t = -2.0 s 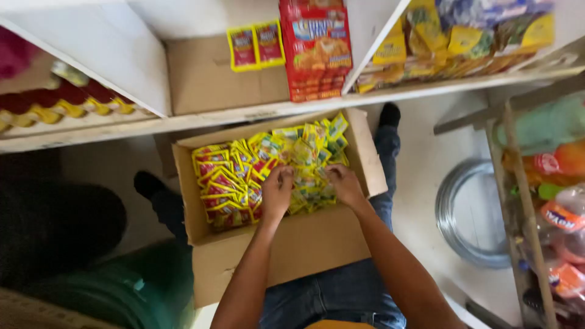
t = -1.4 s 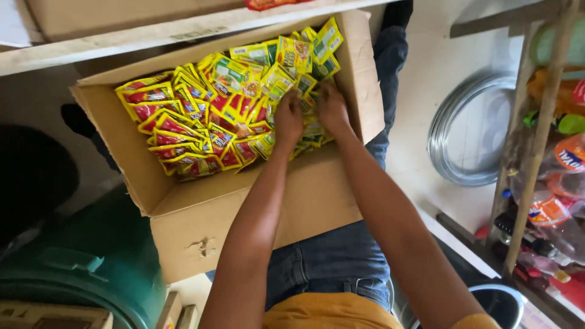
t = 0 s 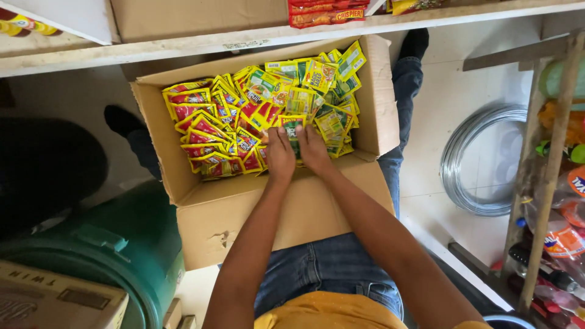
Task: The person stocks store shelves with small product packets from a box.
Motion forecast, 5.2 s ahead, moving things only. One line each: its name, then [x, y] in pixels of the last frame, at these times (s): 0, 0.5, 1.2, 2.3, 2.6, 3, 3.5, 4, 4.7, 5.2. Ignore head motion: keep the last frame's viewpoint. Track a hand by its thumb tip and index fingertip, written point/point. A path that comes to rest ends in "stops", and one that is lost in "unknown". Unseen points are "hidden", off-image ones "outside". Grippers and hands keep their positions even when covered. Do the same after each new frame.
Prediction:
green sachet with yellow border: [292, 133] [290, 150] [278, 141] hidden hidden hidden hidden hidden hidden hidden
left hand: [282, 127]/[282, 133] [276, 153]/[274, 151] [242, 176]/[242, 159] unknown
right hand: [301, 125]/[302, 130] [300, 139]/[304, 142] [314, 119]/[306, 104] unknown

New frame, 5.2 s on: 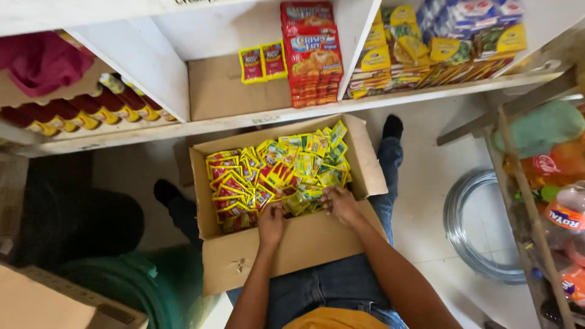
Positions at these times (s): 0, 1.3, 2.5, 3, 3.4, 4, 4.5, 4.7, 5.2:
green sachet with yellow border: hidden [317, 188] [302, 194] [301, 193] [306, 196] [296, 173] outside outside outside
left hand: [278, 205]/[281, 205] [314, 185]/[311, 177] [291, 183]/[294, 182] [292, 183]/[293, 185] [294, 187]/[296, 189] [279, 177]/[275, 166] outside outside outside
right hand: [327, 190]/[324, 191] [321, 185]/[319, 180] [306, 181]/[310, 181] [305, 181]/[307, 184] [311, 182]/[314, 183] [308, 170]/[307, 164] outside outside outside

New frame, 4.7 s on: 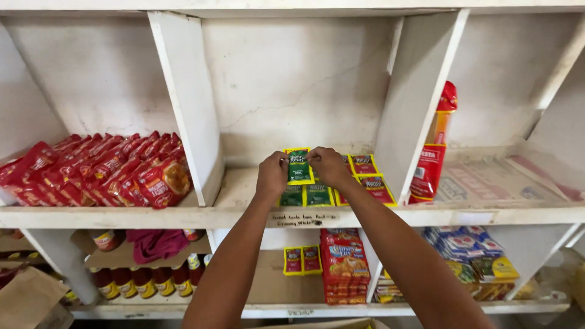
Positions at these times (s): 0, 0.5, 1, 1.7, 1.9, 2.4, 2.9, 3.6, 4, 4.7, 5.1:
left hand: [286, 159]/[287, 157] [285, 165]/[286, 167] [282, 167]/[285, 165] [283, 172]/[285, 170] [282, 176]/[284, 172] [290, 172]/[287, 171] [294, 174]/[294, 169] outside outside outside outside
right hand: [309, 160]/[308, 158] [302, 167]/[304, 165] [292, 173]/[296, 173] [291, 175]/[289, 166] [302, 169]/[298, 163] [295, 174]/[291, 167] [301, 168]/[299, 166] outside outside outside outside

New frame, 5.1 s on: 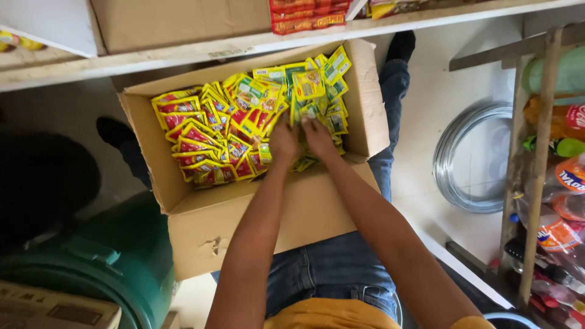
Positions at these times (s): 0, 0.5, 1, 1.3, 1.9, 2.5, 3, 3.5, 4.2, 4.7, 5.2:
green sachet with yellow border: hidden [290, 167] [285, 183] [277, 187] [238, 138] hidden hidden hidden hidden hidden hidden
left hand: [296, 124]/[288, 113] [280, 157]/[278, 156] [269, 178]/[268, 173] [257, 185]/[257, 172] [205, 150]/[210, 144] unknown
right hand: [304, 119]/[304, 121] [292, 160]/[292, 159] [294, 167]/[290, 168] [290, 172]/[289, 171] [270, 124]/[267, 109] unknown

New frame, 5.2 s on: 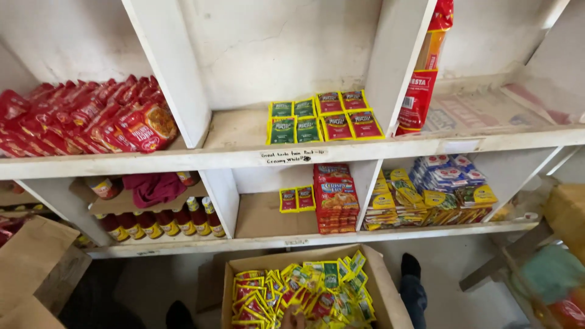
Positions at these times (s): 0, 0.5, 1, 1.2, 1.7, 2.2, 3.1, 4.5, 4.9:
green sachet with yellow border: [330, 275] [330, 275] [330, 275] [330, 275] [336, 258] [329, 295] [330, 312] [299, 103] [301, 107]
left hand: [299, 294]/[296, 286] outside [325, 298]/[324, 299] [332, 269]/[331, 260] [329, 262]/[330, 259] [324, 288]/[333, 283] [320, 299]/[319, 298] [288, 95]/[287, 93] [284, 113]/[285, 108]
right hand: [339, 325]/outside outside [338, 303]/[337, 303] [338, 268]/[339, 266] [333, 257]/[337, 253] [332, 295]/[333, 279] [334, 289]/[334, 290] [307, 94]/[309, 92] [297, 105]/[297, 101]

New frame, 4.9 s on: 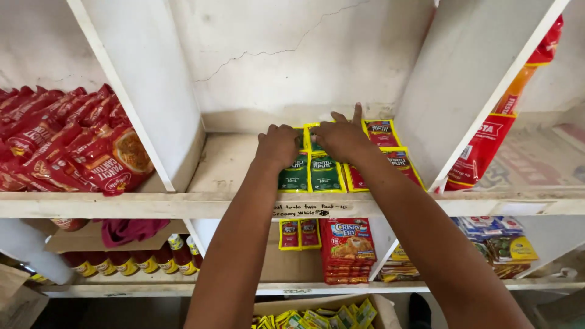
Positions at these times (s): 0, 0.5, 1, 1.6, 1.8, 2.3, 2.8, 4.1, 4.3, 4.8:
green sachet with yellow border: hidden hidden hidden hidden hidden hidden hidden [344, 300] [335, 302] outside
left hand: [297, 145]/[298, 138] [295, 142]/[293, 142] [295, 141]/[292, 141] [301, 157]/[295, 129] [299, 152]/[294, 130] [299, 233]/[302, 224] outside [342, 320]/[338, 303] [341, 325]/[334, 309] outside
right hand: [314, 137]/[314, 131] [314, 139]/[317, 137] [312, 137]/[316, 136] [315, 125]/[318, 125] [311, 137]/[319, 135] [368, 200]/[361, 197] outside [351, 315]/[350, 307] [338, 310]/[343, 301] outside

